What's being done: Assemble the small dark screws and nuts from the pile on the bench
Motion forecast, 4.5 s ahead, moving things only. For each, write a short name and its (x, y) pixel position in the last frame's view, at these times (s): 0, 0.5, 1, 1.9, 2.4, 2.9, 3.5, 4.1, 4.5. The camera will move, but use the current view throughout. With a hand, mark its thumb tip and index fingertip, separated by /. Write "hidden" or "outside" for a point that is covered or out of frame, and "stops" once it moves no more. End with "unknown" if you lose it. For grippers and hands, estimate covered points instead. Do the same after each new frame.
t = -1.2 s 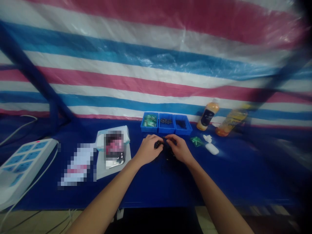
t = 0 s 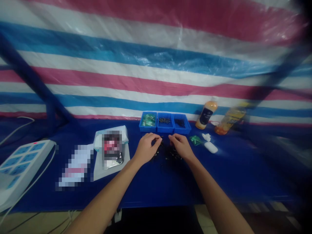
small dark screw: (169, 136) (179, 129) hidden hidden hidden hidden hidden hidden hidden
small dark screw: hidden hidden hidden (162, 139) (164, 139) (175, 130) hidden hidden hidden
left hand: (161, 139)/(162, 141) (160, 140)/(162, 141) (157, 141)/(158, 142) (162, 140)/(162, 145) (162, 141)/(163, 144) (161, 138)/(162, 141) (157, 139)/(157, 141) (161, 145)/(163, 138) (163, 141)/(164, 140)
right hand: (170, 135)/(172, 144) (181, 128)/(181, 131) (166, 147)/(163, 146) (164, 142)/(163, 141) (166, 139)/(167, 146) (175, 131)/(175, 133) (174, 140)/(172, 139) (176, 147)/(175, 147) (170, 141)/(167, 139)

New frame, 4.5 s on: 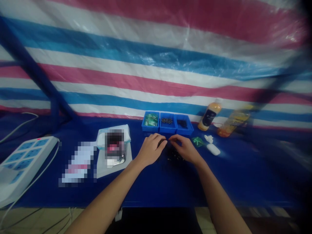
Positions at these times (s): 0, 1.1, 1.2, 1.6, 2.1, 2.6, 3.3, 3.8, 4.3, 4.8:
left hand: (166, 141)/(166, 140) (155, 132)/(157, 136) (156, 133)/(157, 137) (161, 144)/(161, 142) (162, 143)/(163, 141) (162, 143)/(164, 140) (163, 141)/(164, 139) (162, 141)/(164, 138) (160, 141)/(163, 140) (157, 142)/(161, 141)
right hand: (173, 142)/(170, 140) (170, 134)/(171, 128) (169, 136)/(171, 129) (166, 146)/(165, 142) (167, 144)/(165, 144) (169, 141)/(166, 139) (166, 140)/(167, 139) (169, 138)/(167, 139) (173, 135)/(174, 128) (168, 147)/(165, 146)

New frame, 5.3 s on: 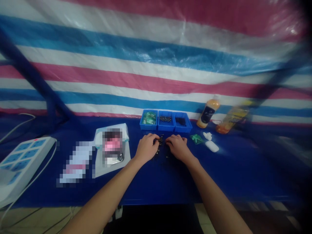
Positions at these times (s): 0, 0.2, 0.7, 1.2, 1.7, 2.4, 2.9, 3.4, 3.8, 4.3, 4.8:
small dark screw: hidden hidden hidden (166, 136) (165, 137) (179, 129) hidden hidden hidden hidden hidden
left hand: (156, 141)/(159, 139) (157, 141)/(160, 139) (158, 141)/(161, 139) (166, 144)/(167, 142) (164, 140)/(164, 139) (164, 141)/(165, 142) (161, 141)/(162, 138) (163, 143)/(165, 139) (164, 141)/(165, 137) (163, 139)/(164, 139) (160, 135)/(161, 137)
right hand: (168, 143)/(166, 144) (169, 142)/(166, 144) (173, 137)/(166, 134) (169, 135)/(166, 135) (167, 136)/(167, 139) (178, 128)/(179, 133) (168, 147)/(166, 143) (168, 143)/(166, 143) (168, 140)/(166, 136) (167, 137)/(167, 143) (179, 129)/(181, 126)

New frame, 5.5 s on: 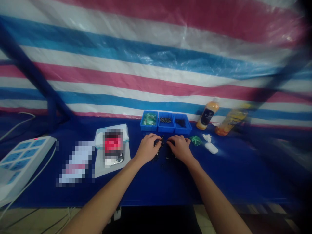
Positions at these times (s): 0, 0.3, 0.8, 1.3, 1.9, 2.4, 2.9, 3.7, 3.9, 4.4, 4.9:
right hand: (168, 142)/(167, 142) (166, 140)/(167, 140) (165, 142)/(167, 144) (167, 140)/(166, 141) (171, 138)/(170, 135) (171, 143)/(170, 144) (170, 139)/(169, 139) (164, 142)/(166, 143) (164, 143)/(165, 143) (166, 141)/(163, 143) (167, 139)/(165, 137)

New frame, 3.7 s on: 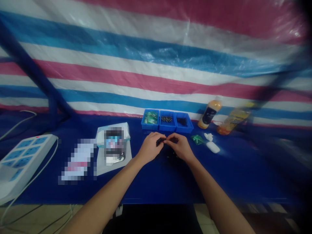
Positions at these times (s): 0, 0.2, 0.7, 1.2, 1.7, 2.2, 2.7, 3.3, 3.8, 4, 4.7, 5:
small dark screw: (164, 140) (165, 140) (165, 138) (166, 136) (171, 136) (176, 130) hidden hidden hidden hidden hidden hidden
right hand: (165, 141)/(167, 141) (166, 142)/(166, 142) (168, 140)/(165, 141) (169, 138)/(167, 136) (171, 135)/(174, 143) (177, 132)/(176, 132) (170, 144)/(168, 144) (169, 144)/(169, 143) (171, 141)/(169, 142) (171, 138)/(168, 136) (181, 134)/(182, 141) (186, 129)/(184, 131)

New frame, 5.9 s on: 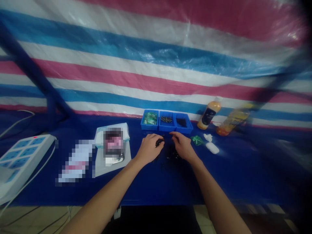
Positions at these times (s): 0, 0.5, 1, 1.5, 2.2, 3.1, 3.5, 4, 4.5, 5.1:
small dark screw: hidden (166, 139) (173, 135) hidden hidden hidden hidden hidden hidden hidden
left hand: (163, 142)/(164, 140) (166, 143)/(167, 141) (165, 140)/(166, 138) (163, 142)/(164, 140) (161, 144)/(164, 143) (166, 144)/(166, 140) (165, 140)/(165, 139) (165, 141)/(165, 140) (162, 136)/(162, 138) (157, 142)/(161, 139)
right hand: (174, 138)/(169, 135) (167, 139)/(167, 144) (174, 133)/(174, 140) (167, 145)/(168, 143) (166, 145)/(166, 145) (167, 141)/(166, 143) (168, 139)/(165, 139) (168, 138)/(167, 143) (172, 134)/(171, 129) (166, 145)/(163, 142)

